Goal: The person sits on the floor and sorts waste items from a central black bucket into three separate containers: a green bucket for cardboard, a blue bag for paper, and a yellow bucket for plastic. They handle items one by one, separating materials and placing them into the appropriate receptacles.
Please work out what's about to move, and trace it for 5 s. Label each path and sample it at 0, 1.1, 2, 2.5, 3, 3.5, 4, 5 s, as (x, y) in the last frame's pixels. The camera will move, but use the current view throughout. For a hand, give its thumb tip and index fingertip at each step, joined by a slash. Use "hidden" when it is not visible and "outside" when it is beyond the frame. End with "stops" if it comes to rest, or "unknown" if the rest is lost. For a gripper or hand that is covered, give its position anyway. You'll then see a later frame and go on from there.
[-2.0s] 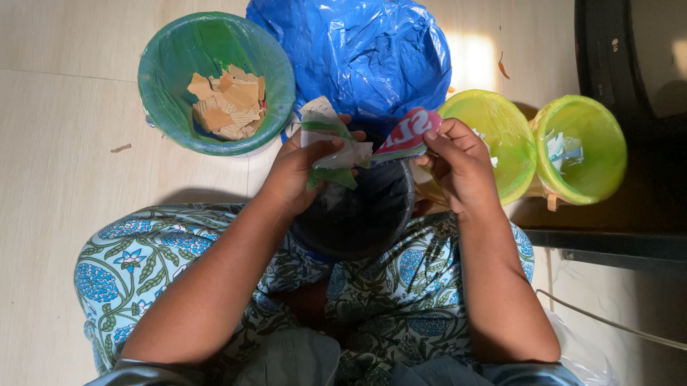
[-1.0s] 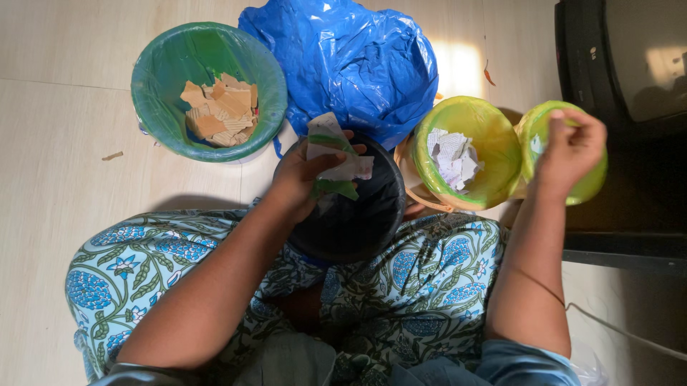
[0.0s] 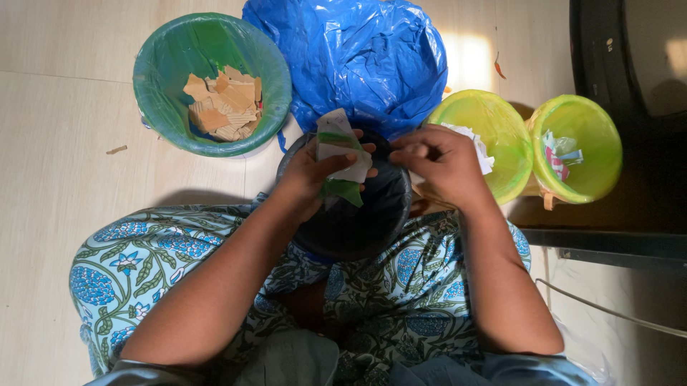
white paper scrap: (350, 163) (355, 165) (475, 150) hidden hidden hidden hidden hidden
brown cardboard scrap: hidden hidden (354, 157) (346, 158) (353, 161) (354, 164) (339, 138) hidden
white paper strip: (333, 120) (339, 126) (333, 121) (330, 124) (329, 125) (327, 123) (320, 119) (318, 125)
left hand: (349, 160)/(355, 134) (355, 164)/(361, 138) (352, 160)/(356, 134) (354, 161)/(355, 135) (340, 146)/(350, 136) (342, 149)/(349, 136) (326, 137)/(348, 133) (337, 143)/(344, 131)
right hand: (400, 162)/(401, 148) (377, 163)/(379, 162) (492, 151)/(500, 150) (360, 176)/(366, 156) (384, 186)/(380, 166) (371, 172)/(373, 164) (351, 144)/(350, 131) (350, 144)/(353, 124)

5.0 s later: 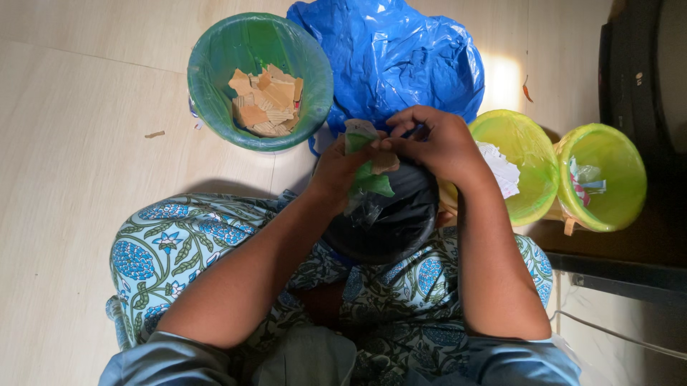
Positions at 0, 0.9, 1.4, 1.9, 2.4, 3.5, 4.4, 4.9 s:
green plastic scrap: (369, 174) (370, 173) (382, 173) (387, 176) (396, 182) (397, 180) (400, 177) (440, 163)
white paper strip: (359, 127) (371, 131) (404, 130) (530, 165) hidden hidden hidden hidden
translucent white plastic piece: hidden hidden hidden (391, 139) (400, 151) (429, 153) (595, 189) (595, 189)
clear plastic film scrap: (365, 210) hidden hidden hidden hidden hidden hidden (379, 166)
left hand: (376, 145)/(382, 134) (388, 156)/(391, 152) (394, 157)/(402, 157) (397, 160)/(402, 161) (405, 176)/(406, 173) (403, 169)/(405, 161) (393, 158)/(399, 155) (383, 146)/(391, 146)
right hand: (391, 147)/(394, 129) (323, 65)/(339, 26) (412, 121)/(411, 116) (547, 144)/(557, 131) (412, 143)/(411, 138) (455, 134)/(451, 133) (478, 145)/(478, 123) (441, 159)/(442, 157)

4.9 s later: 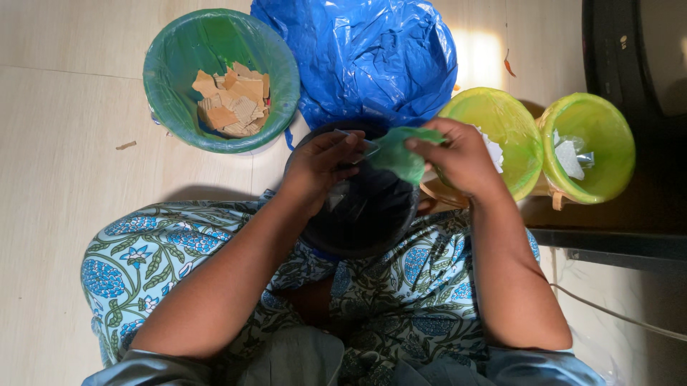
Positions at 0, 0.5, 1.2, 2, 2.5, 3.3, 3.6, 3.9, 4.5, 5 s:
green plastic scrap: (404, 152) (562, 152) stops
blue plastic bag: (365, 59) (365, 59) (361, 42) (363, 48) (364, 46) (366, 47) (367, 48) (365, 48) (367, 43) (367, 60)
clear plastic film scrap: (346, 161) (356, 205) (333, 205) stops
crumpled clear plastic piece: hidden hidden hidden hidden hidden hidden hidden hidden (378, 72) (390, 140)
left hand: (348, 140)/(360, 139) (356, 201)/(350, 192) (332, 141)/(320, 125) (332, 145)/(321, 127) (335, 145)/(321, 133) (336, 146)/(324, 136) (336, 146)/(324, 134) (335, 145)/(324, 131) (326, 141)/(323, 130) (358, 153)/(357, 137)
right hand: (412, 147)/(413, 145) (610, 142)/(650, 180) (378, 92)/(364, 72) (349, 115)/(350, 107) (359, 126)/(358, 125) (361, 128)/(359, 131) (363, 133)/(360, 135) (363, 132)/(360, 135) (368, 86)/(365, 80) (391, 139)/(392, 116)

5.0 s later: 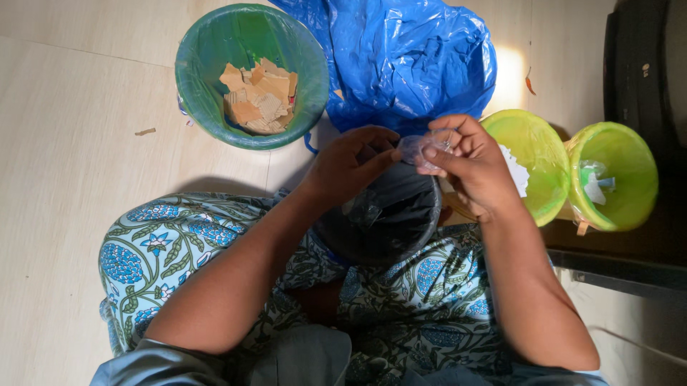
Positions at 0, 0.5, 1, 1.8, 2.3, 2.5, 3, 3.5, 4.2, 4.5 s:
crumpled clear plastic piece: (427, 149) (405, 166) (384, 173) (649, 155) hidden hidden hidden hidden hidden hidden
small white paper bit: hidden hidden hidden (388, 189) (392, 178) (390, 172) (511, 129) hidden hidden hidden
left hand: (394, 159)/(393, 143) (393, 159)/(389, 157) (361, 140)/(396, 160) (391, 183)/(383, 152) (388, 175)/(388, 145) (386, 167)/(384, 140) (383, 166)/(379, 143) (387, 159)/(392, 146) (367, 144)/(372, 118) (386, 159)/(391, 127)
right hand: (430, 148)/(433, 126) (404, 167)/(397, 155) (393, 167)/(383, 161) (647, 154)/(658, 161) (561, 129)/(564, 127) (405, 185)/(415, 161) (512, 142)/(522, 132) (415, 177)/(418, 152) (413, 172)/(420, 157) (401, 178)/(399, 165)

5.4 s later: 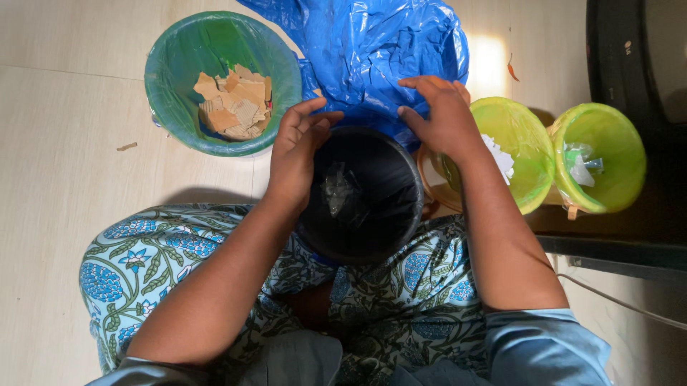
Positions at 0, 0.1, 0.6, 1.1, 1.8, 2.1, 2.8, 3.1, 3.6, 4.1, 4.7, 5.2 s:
blue plastic bag: (378, 59) (378, 56) (386, 50) (372, 50) (356, 45) (367, 41) (378, 53) (377, 54) (376, 42) (377, 48) (372, 42) (372, 44)
bunch of small white paper scraps: hidden hidden hidden hidden hidden hidden hidden hidden (375, 73) (387, 94) (399, 114) (387, 116)
left hand: (323, 125)/(323, 100) (320, 124)/(319, 97) (342, 135)/(343, 91) (366, 150)/(344, 97) (364, 152)/(345, 134) (372, 148)/(353, 133) (374, 149)/(353, 135) (375, 149)/(352, 137) (377, 149)/(353, 136) (372, 149)/(349, 138) (369, 147)/(350, 120) (358, 156)/(344, 95)
right hand: (402, 117)/(404, 84) (399, 129)/(390, 96) (405, 116)/(385, 101) (392, 122)/(375, 103) (396, 86)/(379, 66) (339, 104)/(334, 95) (343, 120)/(338, 115) (351, 117)/(347, 110) (372, 58)/(370, 53) (415, 96)/(414, 87) (408, 113)/(401, 110) (403, 118)/(388, 113)

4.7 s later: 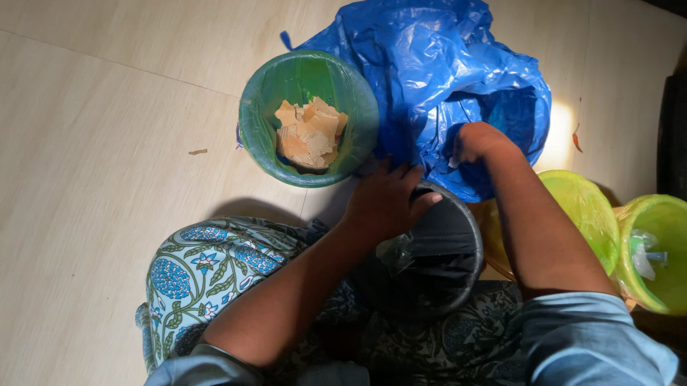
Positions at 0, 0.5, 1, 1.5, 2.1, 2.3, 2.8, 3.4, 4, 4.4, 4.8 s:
bunch of small white paper scraps: (454, 161) (448, 165) (467, 163) (494, 161) (485, 203) (462, 209) (426, 219) (415, 230) (426, 238) (415, 231) (418, 228)
left hand: (437, 200)/(419, 169) (420, 204)/(419, 145) (407, 188)/(417, 155) (407, 178)/(401, 144) (429, 194)/(427, 160) (424, 193)/(451, 201) (411, 190)/(442, 211) (415, 193)/(440, 204) (400, 182)/(444, 199) (401, 182)/(433, 192) (398, 184)/(432, 192)
right hand: (464, 162)/(456, 157) (465, 170)/(450, 162) (475, 161)/(462, 159) (501, 174)/(492, 159) (491, 208)/(482, 189) (477, 227)/(460, 194) (477, 241)/(438, 199) (589, 214)/(571, 210) (442, 242)/(433, 224) (563, 217)/(570, 217) (438, 252)/(436, 222)

